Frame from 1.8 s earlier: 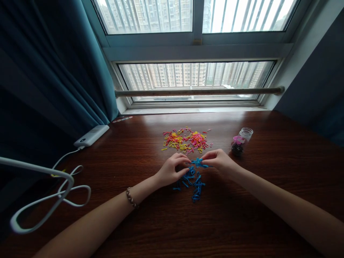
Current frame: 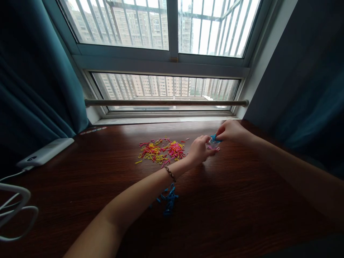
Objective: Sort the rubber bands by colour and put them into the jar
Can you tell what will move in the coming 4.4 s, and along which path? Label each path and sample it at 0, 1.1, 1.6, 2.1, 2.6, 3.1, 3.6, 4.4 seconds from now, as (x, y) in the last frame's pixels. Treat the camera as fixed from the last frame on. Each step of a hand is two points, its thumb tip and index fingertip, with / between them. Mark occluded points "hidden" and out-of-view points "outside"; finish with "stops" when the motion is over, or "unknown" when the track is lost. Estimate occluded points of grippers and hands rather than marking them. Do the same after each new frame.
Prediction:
clear plastic jar: (210, 148) (206, 152) stops
bunch of blue rubber bands: (214, 138) (207, 141) (207, 141) (204, 157) stops
blue rubber band: hidden hidden hidden (209, 169) (209, 169) (209, 168) (196, 184) (164, 182)
left hand: (219, 151)/(212, 143) (214, 150)/(209, 146) (215, 152)/(210, 146) (215, 154)/(209, 146) (215, 155)/(211, 146) (201, 156)/(200, 143) (170, 175)/(171, 173) (163, 181)/(164, 182)
right hand: (217, 139)/(215, 138) (209, 141)/(207, 139) (208, 140)/(206, 139) (210, 138)/(206, 141) (211, 135)/(208, 137) (212, 169)/(211, 165) (199, 183)/(201, 183) (165, 188)/(164, 183)

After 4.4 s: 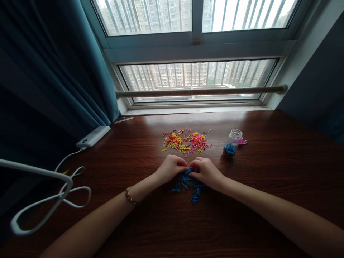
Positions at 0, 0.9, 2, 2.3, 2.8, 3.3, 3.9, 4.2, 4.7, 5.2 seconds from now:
bunch of blue rubber bands: (188, 173) (190, 165) (191, 167) (191, 167) (191, 169) (194, 168) (227, 132) (237, 136) (231, 139) hidden
left hand: (189, 169)/(189, 169) (191, 169)/(194, 165) (191, 168)/(194, 168) (191, 167)/(194, 167) (192, 173)/(191, 170) (192, 170)/(191, 167) (227, 135)/(224, 131) (236, 136)/(236, 134) (230, 138)/(232, 139) (231, 137)/(231, 138)
right hand: (191, 175)/(189, 170) (191, 169)/(192, 168) (194, 169)/(190, 167) (195, 170)/(193, 171) (195, 172)/(191, 174) (202, 173)/(198, 159) (228, 146)/(231, 138) (227, 151)/(228, 141) (225, 153)/(226, 142) (224, 153)/(226, 142)

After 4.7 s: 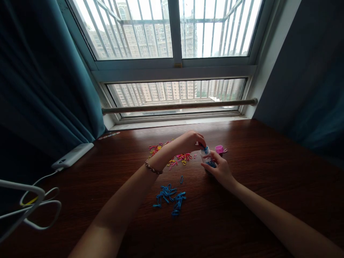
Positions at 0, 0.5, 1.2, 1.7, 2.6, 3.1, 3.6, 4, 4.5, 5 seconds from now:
bunch of blue rubber bands: (178, 203) (178, 203) (178, 203) (178, 203) (178, 203) (176, 209) (176, 190) (178, 179) (210, 141) (206, 145)
left hand: (205, 149)/(207, 150) (205, 149)/(206, 149) (191, 154)/(193, 154) (161, 203)/(169, 185) (165, 196)/(165, 193) stops
right hand: (203, 163)/(205, 153) (203, 164)/(205, 153) (206, 160)/(210, 152) (211, 162)/(222, 149) (178, 198)/(174, 197) (178, 212)/(174, 211) (176, 187)/(175, 188) (177, 177)/(176, 175) (209, 138)/(210, 137) (209, 145)/(208, 144)

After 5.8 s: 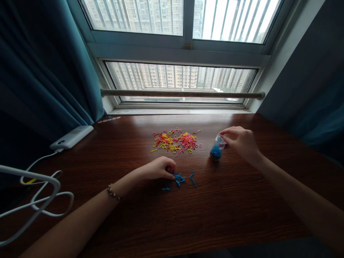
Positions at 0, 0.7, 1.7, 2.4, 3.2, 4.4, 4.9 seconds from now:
bunch of blue rubber bands: (176, 176) (176, 177) (175, 161) (185, 151) (223, 136) (221, 135) hidden
bunch of blue rubber bands: (182, 179) (182, 179) (179, 184) (191, 175) (191, 179) stops
left hand: (176, 180)/(173, 176) (176, 179)/(173, 177) (175, 164)/(173, 163) (185, 153)/(183, 151) (222, 138)/(221, 139) (227, 133)/(229, 134) (205, 143)/(204, 145)
right hand: (223, 136)/(220, 135) (188, 177)/(186, 180) (185, 185)/(179, 187) (196, 176)/(191, 177) (194, 180)/(190, 181) (194, 179)/(190, 181) (193, 187)/(190, 179)

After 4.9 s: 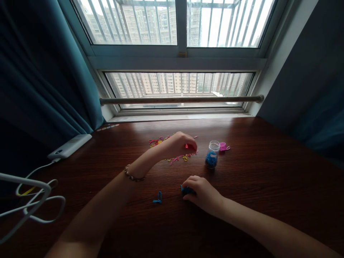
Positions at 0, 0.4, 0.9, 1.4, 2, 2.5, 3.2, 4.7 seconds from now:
bunch of blue rubber bands: (187, 190) (185, 191) (186, 181) (214, 141) hidden hidden hidden hidden
small bunch of blue rubber bands: (158, 199) (158, 201) (159, 200) (167, 193) (175, 195) (179, 185) (182, 169) (215, 142)
left hand: (196, 153)/(196, 154) (152, 216)/(162, 198) (156, 204)/(156, 203) (165, 195)/(163, 194) (173, 195)/(176, 198) (175, 189)/(178, 189) (184, 173)/(184, 171) (217, 141)/(219, 142)
right hand: (185, 199)/(182, 191) (188, 197)/(186, 191) (191, 183)/(190, 185) (218, 142)/(218, 143) (216, 146)/(216, 145) (229, 160)/(228, 160) (235, 176)/(233, 177) (235, 176)/(233, 178)

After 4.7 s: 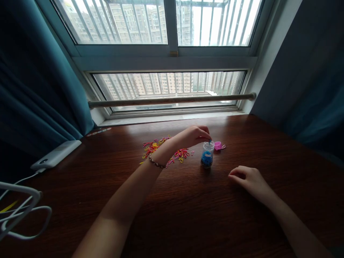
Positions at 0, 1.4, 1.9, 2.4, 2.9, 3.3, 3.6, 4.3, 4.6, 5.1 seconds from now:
clear plastic jar: (207, 155) (208, 153) (215, 150) stops
yellow rubber band: hidden hidden hidden hidden (180, 162) (179, 160) (181, 158) (160, 198) stops
yellow rubber band: hidden hidden hidden hidden hidden hidden hidden (166, 170) (143, 209) (143, 209)
left hand: (211, 141)/(214, 143) (172, 183)/(169, 187) (173, 189)/(169, 191) (172, 183)/(167, 187) (160, 165)/(163, 162) (144, 161)/(141, 161) (145, 161)/(143, 164) (150, 165)/(153, 164) (148, 162)/(152, 162) (147, 162)/(147, 162)
right hand: (231, 175)/(229, 177) (202, 164)/(209, 147) (206, 157)/(214, 147) (209, 156)/(223, 142) (184, 166)/(184, 168) (183, 161)/(183, 162) (184, 159)/(181, 158) (174, 172)/(171, 174) (168, 186)/(163, 187) (169, 161)/(167, 163)

